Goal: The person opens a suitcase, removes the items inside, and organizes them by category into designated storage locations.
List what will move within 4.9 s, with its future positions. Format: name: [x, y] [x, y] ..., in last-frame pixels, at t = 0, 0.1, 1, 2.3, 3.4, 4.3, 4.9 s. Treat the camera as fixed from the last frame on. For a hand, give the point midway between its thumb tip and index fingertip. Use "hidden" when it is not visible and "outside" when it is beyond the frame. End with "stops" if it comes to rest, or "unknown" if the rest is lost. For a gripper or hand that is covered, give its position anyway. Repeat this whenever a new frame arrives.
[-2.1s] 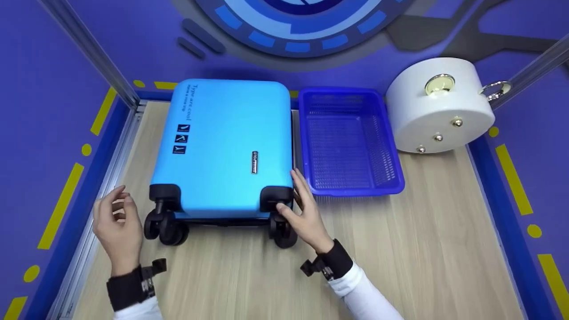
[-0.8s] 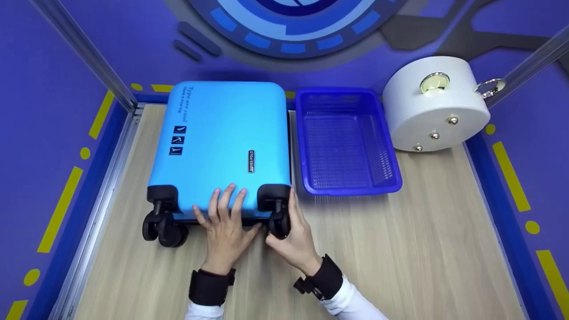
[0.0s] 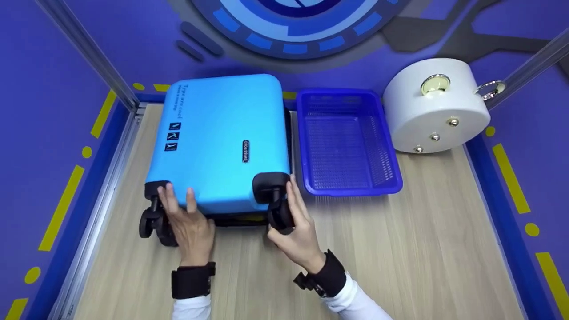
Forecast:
light blue wheeled suitcase: [220, 151] [221, 150] [201, 147] [150, 148] [149, 153] stops
left hand: [197, 205] [195, 205] [168, 196] [106, 207] [121, 216] [218, 189] [211, 177]
right hand: [284, 208] [282, 207] [266, 228] [269, 229] [270, 230] [274, 208] [300, 185]

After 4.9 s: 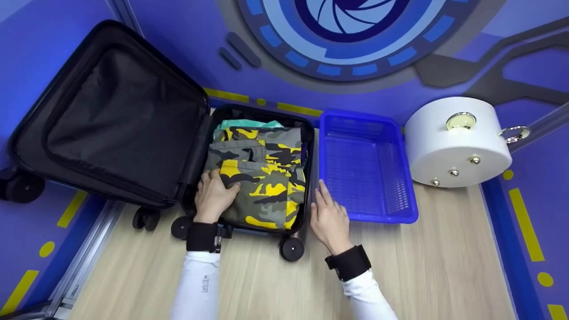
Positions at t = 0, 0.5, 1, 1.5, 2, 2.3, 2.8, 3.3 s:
blue plastic basket: [365, 167] [361, 182] stops
yellow and gray camouflage garment: [255, 176] [255, 176] [255, 176] [255, 176] [254, 176] [254, 174] [250, 168] [262, 166]
left hand: [232, 178] [231, 177] [224, 172] [222, 174] [224, 171] [227, 169] [228, 164] [239, 155]
right hand: [317, 199] [308, 204] [296, 178] [286, 182] [285, 180] [284, 179] [296, 177] [300, 174]

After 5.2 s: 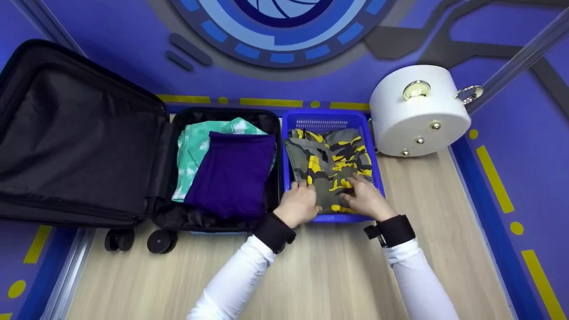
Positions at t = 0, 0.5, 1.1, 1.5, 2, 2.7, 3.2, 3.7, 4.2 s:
yellow and gray camouflage garment: [330, 169] [329, 167] [293, 150] stops
folded purple garment: [233, 174] [233, 174] [233, 174] [236, 174] [238, 172] [237, 167] [262, 149] [325, 157] [334, 168]
left hand: [318, 201] [320, 204] [249, 158] [214, 168] [212, 174] [216, 160] [248, 149] [318, 167] [320, 195]
right hand: [347, 190] [338, 190] [292, 163] [262, 173] [262, 176] [259, 167] [296, 150] [354, 158] [353, 183]

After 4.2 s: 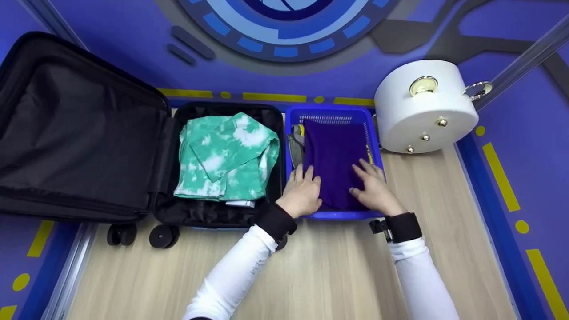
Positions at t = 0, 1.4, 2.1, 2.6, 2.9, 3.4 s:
green and white tie-dye shirt: [227, 156] [227, 156] [229, 157] [228, 157] [226, 156] [228, 143]
left hand: [323, 192] [225, 142] [200, 155] [208, 162] [198, 156] [194, 137]
right hand: [356, 180] [274, 154] [263, 160] [260, 157] [259, 158] [270, 148]

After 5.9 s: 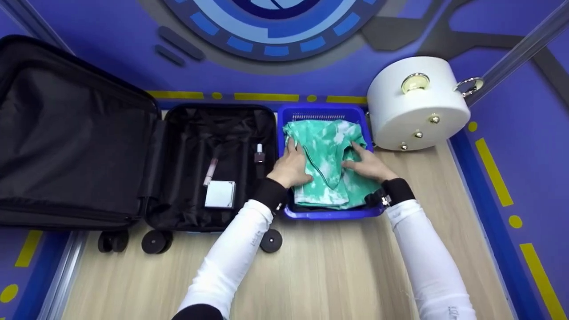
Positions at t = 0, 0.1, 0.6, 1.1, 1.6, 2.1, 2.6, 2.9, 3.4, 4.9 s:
blue plastic basket: [328, 163] [328, 163] [328, 163] [328, 163] [328, 163] [326, 152] [325, 142] stops
left hand: [309, 162] [309, 164] [310, 166] [295, 185] [277, 218] stops
right hand: [350, 155] [348, 157] [349, 163] [341, 197] [325, 217] [321, 208] [320, 195] [319, 195] [366, 169] [467, 102]

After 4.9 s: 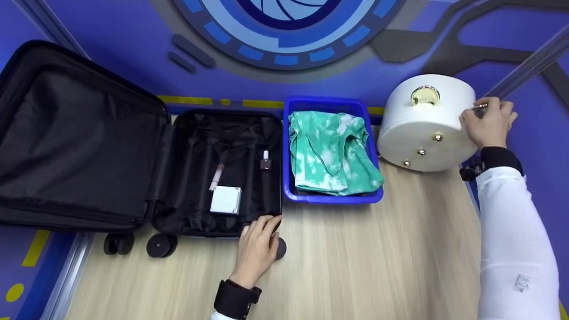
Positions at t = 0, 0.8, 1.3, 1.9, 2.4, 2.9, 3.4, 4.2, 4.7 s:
white round cosmetic case with gold handle: [429, 123] [446, 177] [449, 208] [448, 232] [435, 235] stops
left hand: [283, 227] [284, 228] [284, 227] [284, 228] [287, 227] [345, 240] [408, 248] [416, 252] [409, 253]
right hand: [475, 113] [485, 177] [480, 215] [482, 247] [480, 235] [477, 223] [491, 224] [462, 251] [462, 253]

